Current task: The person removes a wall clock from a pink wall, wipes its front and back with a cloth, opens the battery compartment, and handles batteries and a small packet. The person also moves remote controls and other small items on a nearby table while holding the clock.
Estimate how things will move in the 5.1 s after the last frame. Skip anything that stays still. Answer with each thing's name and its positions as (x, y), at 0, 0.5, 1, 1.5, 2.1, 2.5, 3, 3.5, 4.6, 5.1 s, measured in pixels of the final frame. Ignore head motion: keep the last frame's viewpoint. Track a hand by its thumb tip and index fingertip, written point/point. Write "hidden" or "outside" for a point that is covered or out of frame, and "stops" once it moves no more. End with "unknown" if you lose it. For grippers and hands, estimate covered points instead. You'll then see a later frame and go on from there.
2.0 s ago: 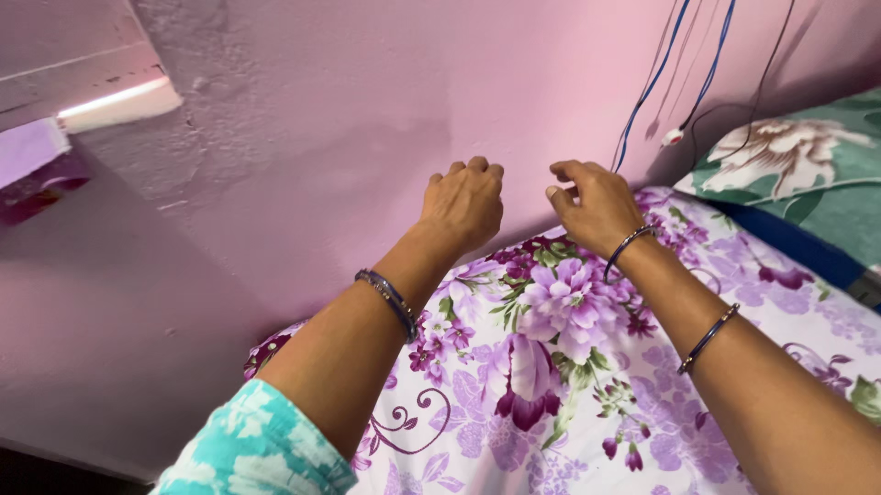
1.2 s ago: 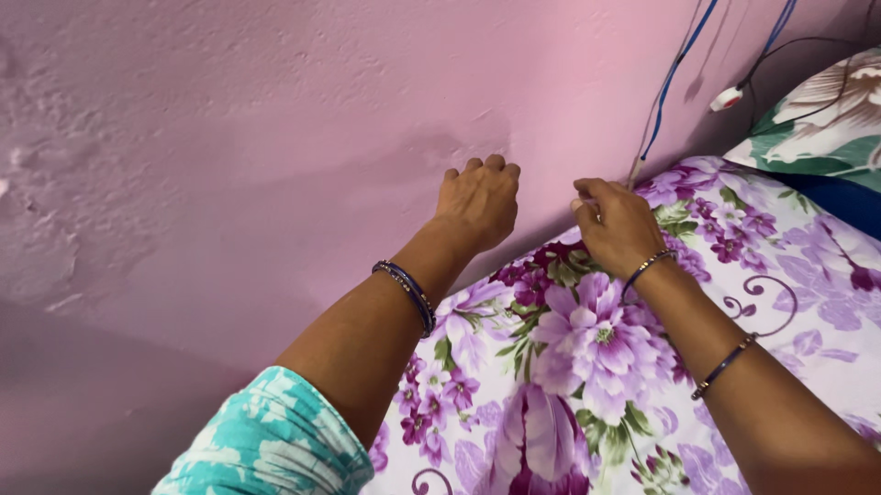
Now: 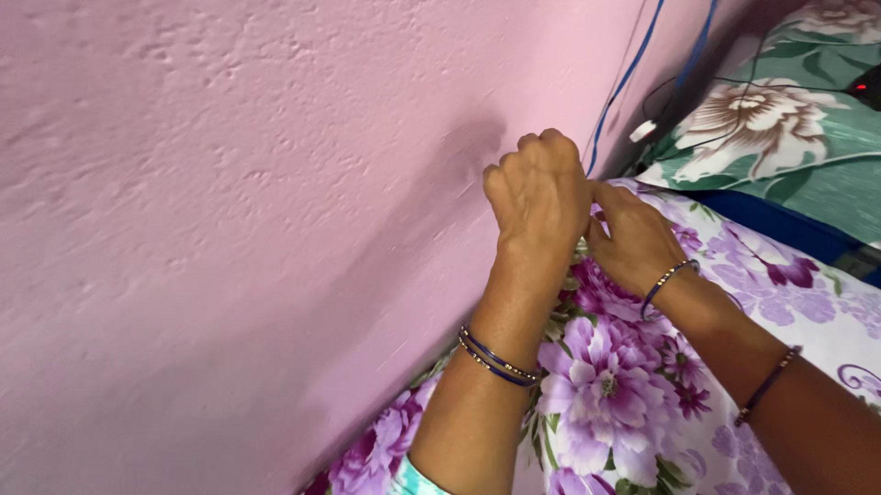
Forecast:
left hand: (559, 174)/(555, 168) (581, 161)/(571, 163) (575, 161)/(567, 153) (575, 168)/(560, 137) (724, 3)/outside outside unknown
right hand: (588, 220)/(581, 187) (597, 213)/(597, 174) (613, 198)/(620, 164) (594, 179)/(596, 149) (758, 7)/outside outside unknown

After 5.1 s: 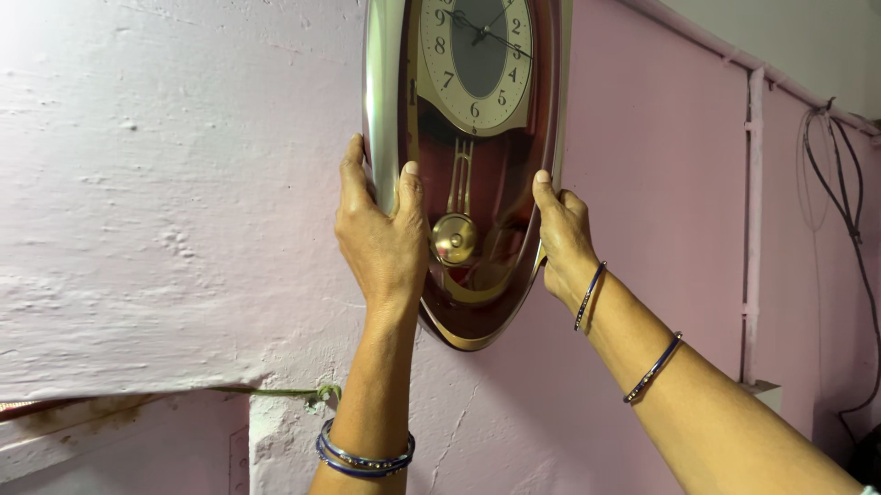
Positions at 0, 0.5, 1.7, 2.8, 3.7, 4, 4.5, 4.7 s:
maroon oval pendulum wall clock: (468, 151) (492, 158) (640, 251) (675, 391) outside outside outside outside
left hand: (412, 171)/(362, 142) (443, 161)/(392, 138) (560, 268)/(514, 236) (593, 445)/(547, 407) outside outside outside outside
right hand: (540, 168)/(540, 206) (564, 171)/(556, 201) (720, 219)/(716, 232) (751, 388)/(721, 381) outside outside outside outside

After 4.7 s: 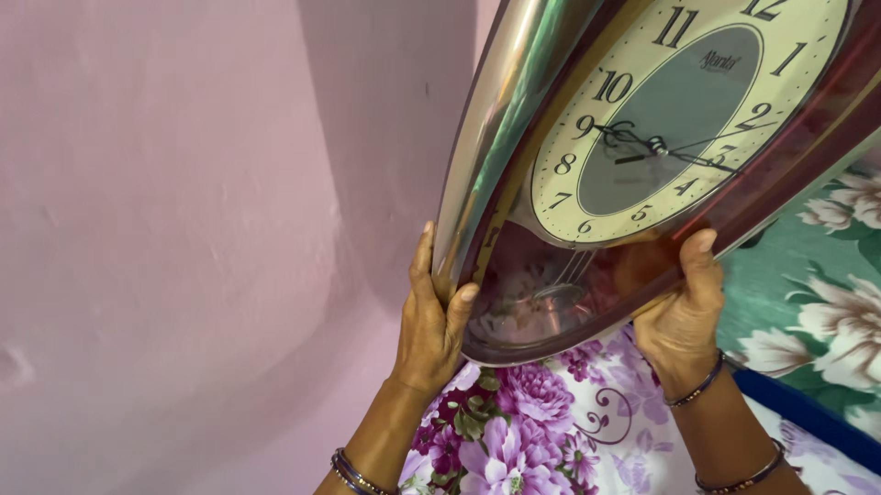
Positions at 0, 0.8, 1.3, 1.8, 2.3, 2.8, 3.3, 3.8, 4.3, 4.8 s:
maroon oval pendulum wall clock: (640, 158) (596, 298) (590, 356) (571, 405) (425, 434) outside outside outside outside outside
left hand: (474, 286)/(424, 227) (469, 375)/(425, 321) (455, 450)/(402, 385) outside/(369, 440) outside outside outside unknown
right hand: (709, 234)/(653, 233) (641, 357)/(603, 320) (646, 397)/(600, 348) (640, 432)/(595, 379) (509, 460)/(468, 389) outside/(317, 447) outside outside outside outside

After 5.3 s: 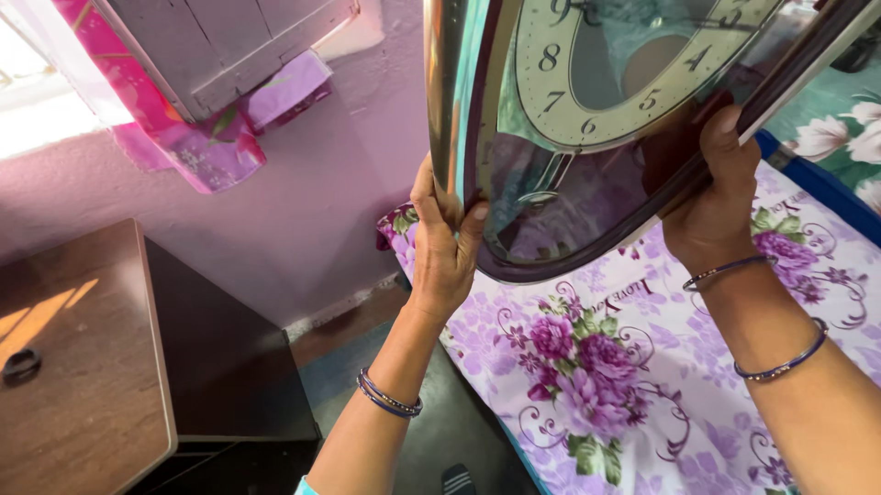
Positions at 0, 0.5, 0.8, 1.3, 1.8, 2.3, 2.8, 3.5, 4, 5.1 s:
maroon oval pendulum wall clock: (613, 103) (758, 242) (839, 324) outside outside outside outside outside hidden hidden
left hand: (483, 202)/(434, 152) (561, 335)/(507, 292) (602, 401)/(544, 353) outside/(573, 473) outside outside outside outside outside outside
right hand: (735, 113)/(682, 117) outside/(828, 235) outside outside outside outside outside outside unknown

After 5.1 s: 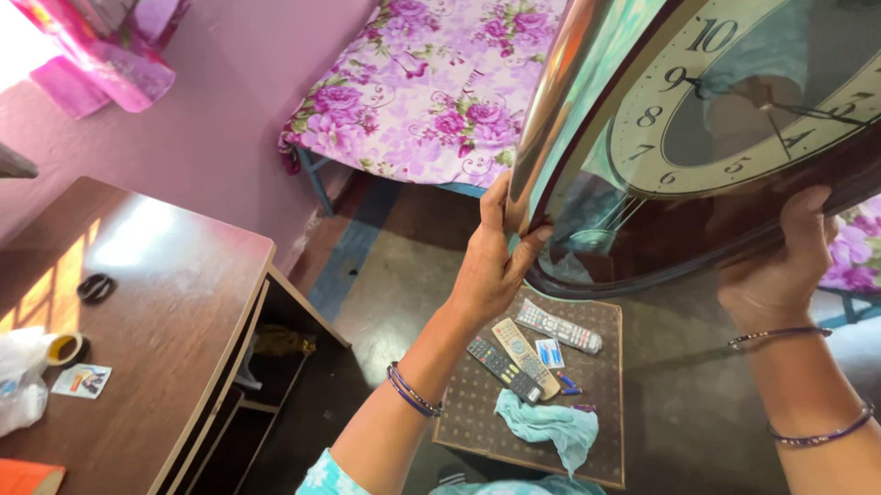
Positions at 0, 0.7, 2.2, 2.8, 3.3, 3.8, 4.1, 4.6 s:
maroon oval pendulum wall clock: (716, 124) (709, 125) (673, 266) (664, 347) (685, 373) (686, 381) (695, 400) (705, 389)
small brown patterned table: (537, 385) (537, 385) (515, 379) (515, 388) (511, 397) (507, 449) stops
left hand: (548, 230)/(509, 171) (548, 224)/(517, 173) (445, 315)/(443, 305) (436, 344)/(430, 329) (420, 378)/(417, 370) (480, 392)/(500, 345) (550, 428)/(547, 349) (576, 396)/(566, 341)
right hand: (813, 200)/(770, 186) (769, 202)/(745, 208) (676, 358)/(667, 326) (680, 431)/(675, 388) (698, 462)/(696, 419) (692, 475)/(693, 435) (701, 467)/(710, 434) (712, 463)/(713, 440)

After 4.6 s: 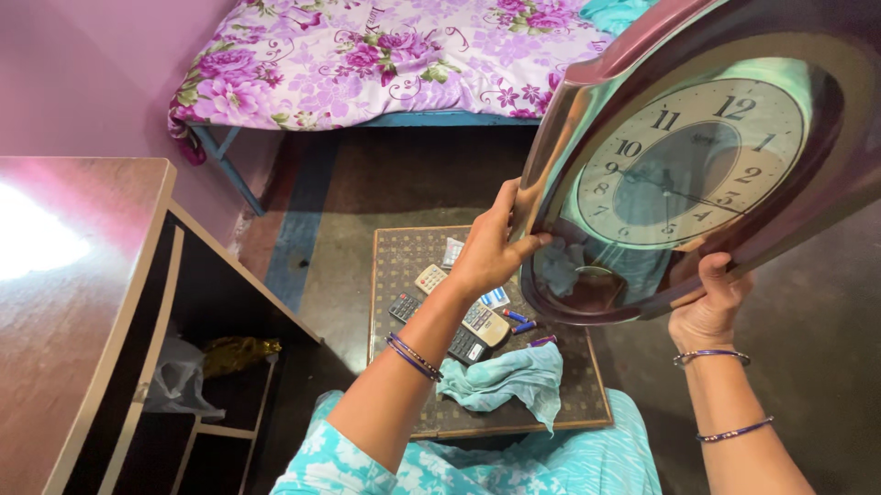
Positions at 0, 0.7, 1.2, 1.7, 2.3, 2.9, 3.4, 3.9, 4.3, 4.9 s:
maroon oval pendulum wall clock: (688, 168) (689, 166) (686, 173) (649, 168) (644, 167) (641, 158) (644, 149) (646, 162) (648, 168) (665, 163)
left hand: (550, 239)/(523, 180) (545, 244)/(524, 196) (543, 247)/(522, 197) (538, 247)/(509, 205) (532, 254)/(504, 199) (551, 239)/(522, 181) (560, 231)/(523, 178) (550, 240)/(518, 179) (485, 296)/(481, 244) (427, 324)/(451, 311)
right hand: (719, 251)/(710, 243) (702, 257)/(697, 245) (799, 185)/(822, 142) (709, 76)/outside (675, 34)/outside (706, 102)/(827, 13) (675, 188)/(688, 193) (674, 202)/(687, 173) (685, 211)/(700, 179) (711, 198)/(725, 176)

